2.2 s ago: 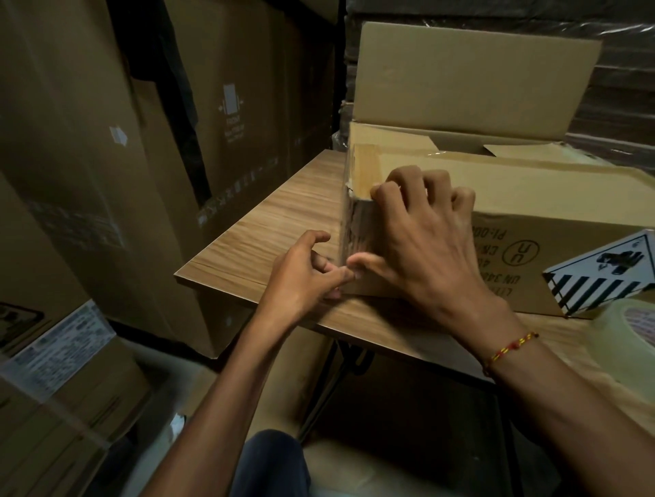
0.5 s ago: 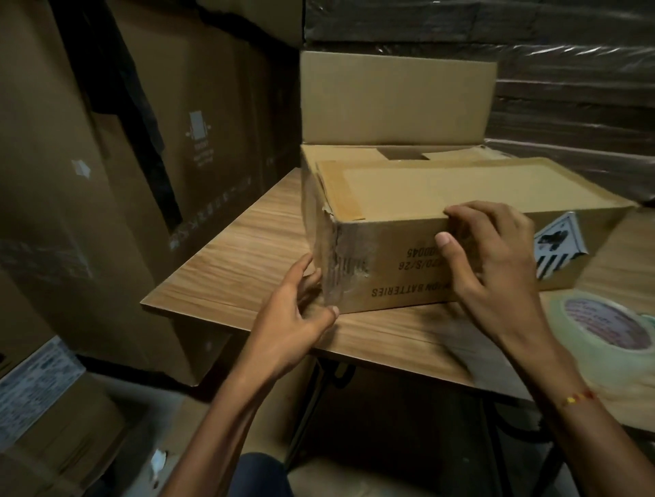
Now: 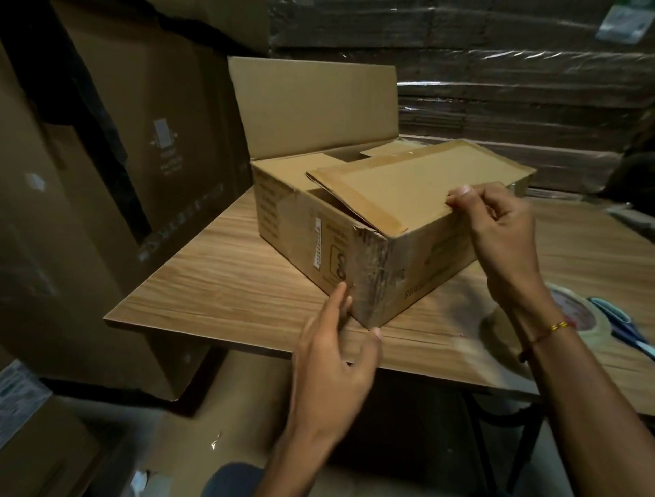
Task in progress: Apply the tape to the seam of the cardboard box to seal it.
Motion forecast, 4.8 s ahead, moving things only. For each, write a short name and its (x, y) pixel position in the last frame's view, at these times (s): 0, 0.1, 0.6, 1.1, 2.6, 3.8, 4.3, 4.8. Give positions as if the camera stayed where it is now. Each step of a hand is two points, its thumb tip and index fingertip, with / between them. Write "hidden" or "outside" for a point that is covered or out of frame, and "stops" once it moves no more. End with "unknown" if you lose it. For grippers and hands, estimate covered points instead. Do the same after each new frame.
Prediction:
brown cardboard box: (374, 205) (373, 205) (366, 204) (358, 206) (357, 204) (361, 206) stops
left hand: (382, 331)/(350, 275) (364, 305)/(354, 279) (365, 289)/(365, 288) (360, 284)/(361, 287) (362, 287)/(359, 286) (361, 291)/(360, 294) (358, 296)/(358, 297) (356, 298)/(356, 296)
right hand: (462, 189)/(446, 199) (445, 200)/(431, 202) (379, 253)/(378, 224) (372, 242)/(368, 232) (368, 229)/(387, 224) (367, 258)/(411, 192) (359, 270)/(409, 192) (356, 284)/(405, 193)

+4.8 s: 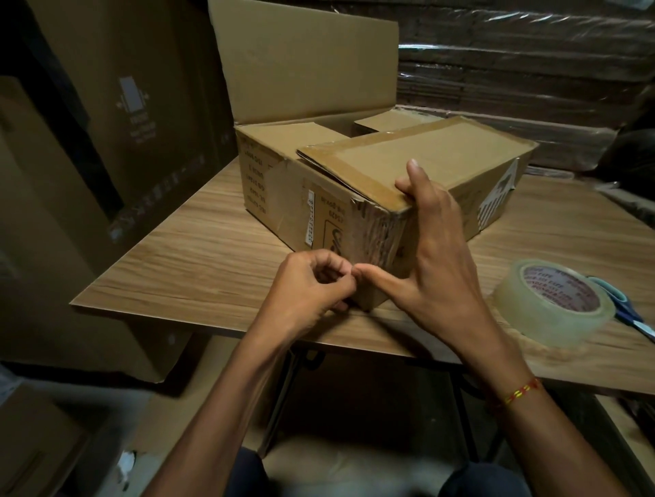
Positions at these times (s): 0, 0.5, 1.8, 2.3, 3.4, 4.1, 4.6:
brown cardboard box: (366, 176) (376, 177) (382, 174) (385, 171) (381, 170) (380, 170) (375, 168)
left hand: (354, 279)/(355, 277) (337, 209)/(337, 249) (381, 246)/(345, 271) (387, 264)/(347, 284) (369, 183)/(355, 234) (361, 238)/(347, 265) (359, 286)/(332, 285)
right hand: (357, 264)/(413, 163) (381, 255)/(407, 173) (399, 209)/(382, 176) (387, 205)/(378, 182) (392, 179)/(394, 163) (367, 251)/(411, 156) (360, 272)/(405, 164)

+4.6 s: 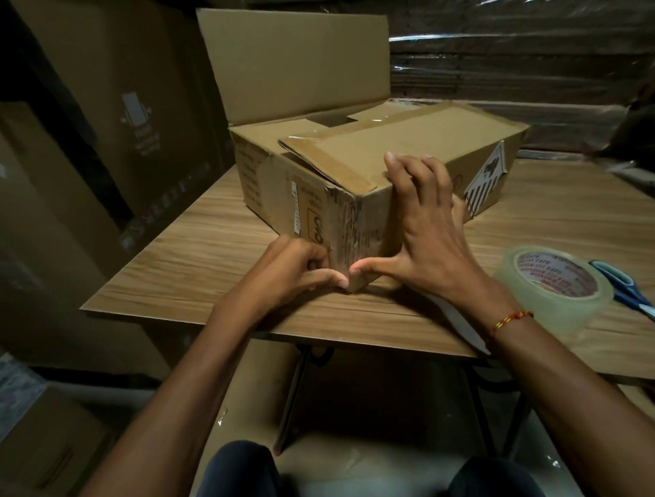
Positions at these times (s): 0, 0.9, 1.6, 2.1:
brown cardboard box: (358, 164) (361, 162) (376, 159) (367, 112)
left hand: (349, 281)/(325, 281) (334, 214)/(309, 168) (284, 146)/(247, 130) (270, 125)/(277, 131)
right hand: (347, 267)/(388, 157) (367, 236)/(372, 168) (475, 173)/(466, 145) (438, 139)/(434, 145)

